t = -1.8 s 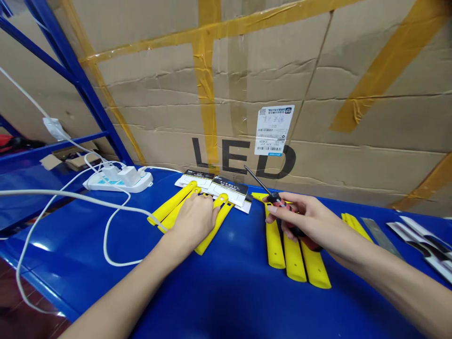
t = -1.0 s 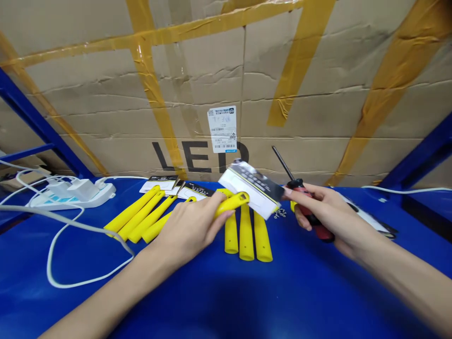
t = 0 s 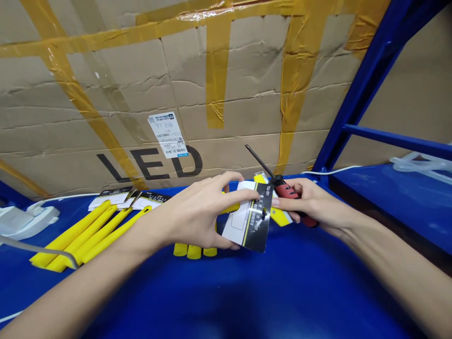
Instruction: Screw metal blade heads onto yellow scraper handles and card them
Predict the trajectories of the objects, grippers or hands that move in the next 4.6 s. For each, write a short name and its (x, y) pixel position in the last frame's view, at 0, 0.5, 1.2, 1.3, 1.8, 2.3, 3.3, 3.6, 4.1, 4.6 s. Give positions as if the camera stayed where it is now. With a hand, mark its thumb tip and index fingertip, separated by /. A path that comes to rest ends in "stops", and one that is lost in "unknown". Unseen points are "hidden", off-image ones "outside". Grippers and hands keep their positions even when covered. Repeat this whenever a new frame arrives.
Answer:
red and black screwdriver: (282, 188) (309, 175) (327, 165) (335, 162) (346, 157) (305, 181) (290, 192) (287, 192) (287, 192) (282, 192)
yellow scraper handle: (237, 203) (252, 191) (272, 154) (277, 149) (289, 152) (252, 193) (198, 224) (198, 225) (199, 227) (202, 230)
black and white card sleeve: (249, 216) (222, 198) (225, 177) (243, 179) (298, 192) (297, 193) (294, 195) stops
yellow blade clamp plate: (274, 203) (290, 183) (308, 166) (312, 162) (323, 161) (287, 190) (226, 187) stops
metal scraper blade: hidden (300, 183) (316, 166) (321, 162) (332, 160) (295, 188) hidden hidden hidden hidden
left hand: (237, 244)/(261, 198) (223, 232)/(224, 177) (236, 197)/(220, 172) (257, 197)/(238, 173) (312, 205)/(294, 188) (252, 200)/(253, 191) (222, 204)/(216, 193) (223, 205)/(216, 192) (224, 207)/(214, 193) (227, 206)/(214, 188)
right hand: (264, 205)/(280, 207) (288, 195)/(309, 193) (300, 167)/(326, 176) (306, 163)/(325, 172) (314, 161)/(328, 169) (284, 194)/(306, 199) (294, 189)/(294, 188) (291, 188)/(292, 189) (290, 187)/(292, 189) (292, 182)/(296, 173)

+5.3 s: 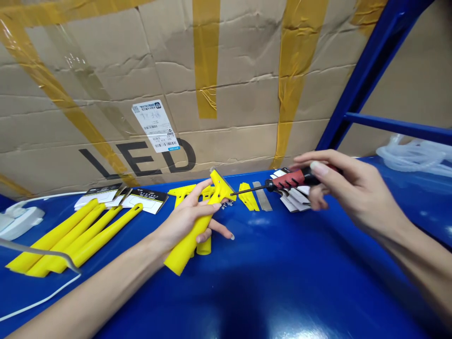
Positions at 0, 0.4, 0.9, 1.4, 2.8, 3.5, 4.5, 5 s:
red and black screwdriver: (284, 183) (279, 183) (279, 185) (280, 183) (272, 186) (277, 180) (278, 181) (282, 182)
left hand: (222, 204)/(212, 180) (217, 202)/(209, 178) (217, 202)/(209, 175) (218, 202)/(210, 178) (214, 204)/(203, 180) (219, 208)/(212, 185) (223, 210)/(216, 187) (227, 212)/(222, 192)
right hand: (302, 171)/(295, 165) (294, 175)/(288, 165) (294, 174)/(294, 155) (292, 177)/(294, 167) (280, 186)/(287, 166) (291, 176)/(302, 167) (293, 173)/(301, 171) (298, 178)/(299, 168)

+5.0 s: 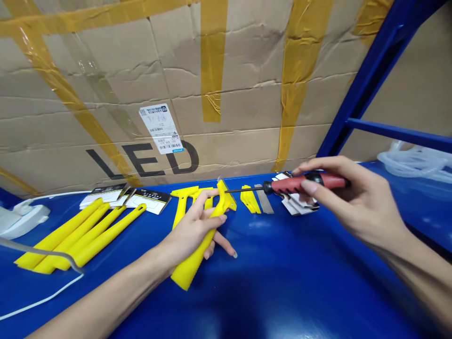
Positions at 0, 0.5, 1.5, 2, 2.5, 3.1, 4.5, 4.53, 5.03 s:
red and black screwdriver: (285, 186) (286, 186) (287, 180) (284, 179) (283, 180) (281, 185) (296, 176) (300, 173) (293, 177)
yellow scraper handle: (202, 239) (201, 237) (200, 236) (199, 233) (199, 234) (199, 233) (201, 233) (200, 232) (199, 219)
left hand: (230, 213)/(225, 194) (230, 213)/(225, 193) (232, 211)/(224, 192) (231, 206)/(222, 192) (231, 207)/(219, 188) (228, 209)/(216, 189) (229, 206)/(220, 190) (229, 205)/(222, 188) (212, 211)/(233, 202)
right hand: (300, 182)/(302, 172) (305, 176)/(307, 163) (305, 175)/(310, 164) (301, 173)/(308, 164) (300, 175)/(307, 164) (293, 177)/(302, 162) (313, 171)/(326, 158) (318, 168)/(332, 157) (313, 169)/(324, 163)

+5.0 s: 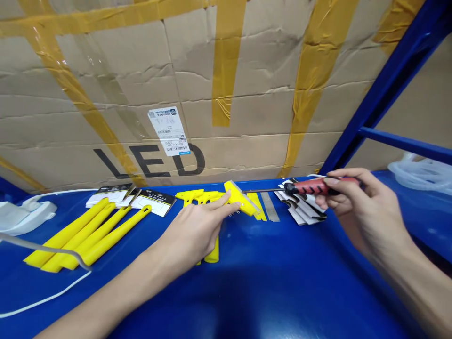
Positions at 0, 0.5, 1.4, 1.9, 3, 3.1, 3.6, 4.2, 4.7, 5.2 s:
red and black screwdriver: (302, 188) (294, 191) (262, 192) (286, 188) (281, 184) (283, 184) (285, 185) (283, 188) (275, 191) (282, 187)
yellow scraper handle: (205, 226) (204, 226) (205, 219) hidden (206, 215) (207, 215) (208, 216) (208, 220) (209, 221) (206, 216)
yellow blade clamp plate: (240, 199) (239, 200) (243, 201) (266, 191) (258, 189) (260, 189) (261, 192) (259, 193) (253, 197) (257, 193)
metal scraper blade: (245, 198) (245, 199) (252, 203) (273, 193) (266, 191) (267, 191) (268, 193) (266, 195) (260, 198) (265, 194)
left hand: (218, 219)/(239, 210) (213, 225)/(239, 210) (204, 218)/(237, 215) unknown
right hand: (324, 183)/(336, 176) (314, 183)/(325, 185) (242, 197)/(259, 208) (264, 187)/(279, 202) (257, 185)/(266, 194) (259, 186)/(267, 195) (260, 189)/(269, 196) (259, 190)/(269, 197) (252, 192)/(261, 200) (258, 188)/(267, 197)

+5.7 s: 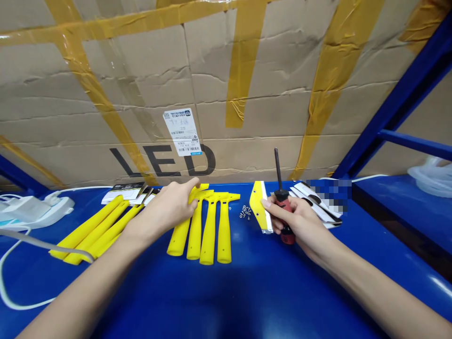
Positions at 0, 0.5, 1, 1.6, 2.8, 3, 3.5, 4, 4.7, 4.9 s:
red and black screwdriver: (282, 201) (280, 201) (279, 201) (297, 191) (285, 197) stops
yellow scraper handle: (182, 224) (182, 229) (196, 228) stops
metal scraper blade: (267, 206) (265, 208) (264, 208) (287, 206) hidden hidden hidden hidden hidden hidden
left hand: (196, 197)/(198, 186) (193, 202)/(195, 199) (252, 202)/(249, 197) (265, 199)/(268, 194) (241, 218)/(241, 219) (234, 197)/(236, 197) (233, 197)/(240, 193) (231, 195)/(238, 200) (233, 197)/(233, 202) (239, 197)/(236, 201)
right hand: (259, 201)/(267, 208) (258, 204)/(266, 209) (256, 206)/(267, 213) (292, 203)/(301, 203) (286, 206)/(295, 210) (279, 209)/(278, 197) (279, 208)/(277, 194) stops

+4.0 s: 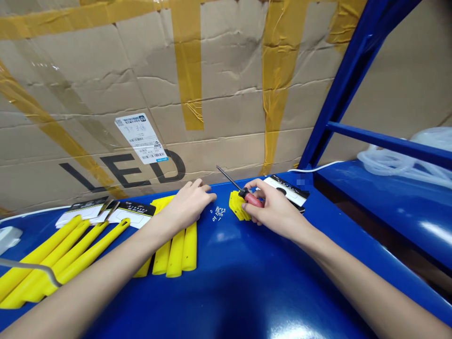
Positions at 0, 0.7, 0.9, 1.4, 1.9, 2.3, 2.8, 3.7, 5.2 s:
red and black screwdriver: (247, 196) (247, 195) (248, 193) (253, 190) (253, 190) (252, 192) (247, 199) (236, 206) (187, 181)
yellow scraper handle: (148, 248) (148, 248) (148, 248) (148, 248) (148, 248) (148, 248) (144, 237) (153, 236) (138, 250)
yellow scraper with card sleeve: (106, 241) (106, 241) (106, 241) (106, 241) (106, 241) (106, 241) (106, 241) (106, 241) (129, 218)
yellow scraper handle: (163, 245) (163, 245) (163, 245) (163, 245) (163, 245) (163, 245) (164, 229) (173, 238) (152, 251)
yellow scraper handle: (177, 243) (177, 243) (177, 243) (177, 243) (177, 243) (177, 243) (176, 241) (188, 240) (169, 251)
yellow scraper handle: (191, 238) (191, 238) (191, 238) (191, 238) (191, 238) (191, 238) (189, 236) (200, 235) (179, 246)
left hand: (202, 199)/(210, 203) (204, 201)/(205, 206) (211, 200)/(208, 204) (211, 202)/(211, 206) (207, 202)/(208, 208) (210, 210)/(206, 216) (196, 231)/(193, 207) (204, 250)/(204, 217) (117, 226)/(123, 213)
right hand: (246, 206)/(244, 193) (246, 206)/(244, 192) (246, 205)/(245, 190) (250, 201)/(249, 187) (249, 201)/(249, 186) (247, 202)/(249, 188) (238, 216)/(240, 209) (233, 223)/(227, 217) (163, 189)/(177, 192)

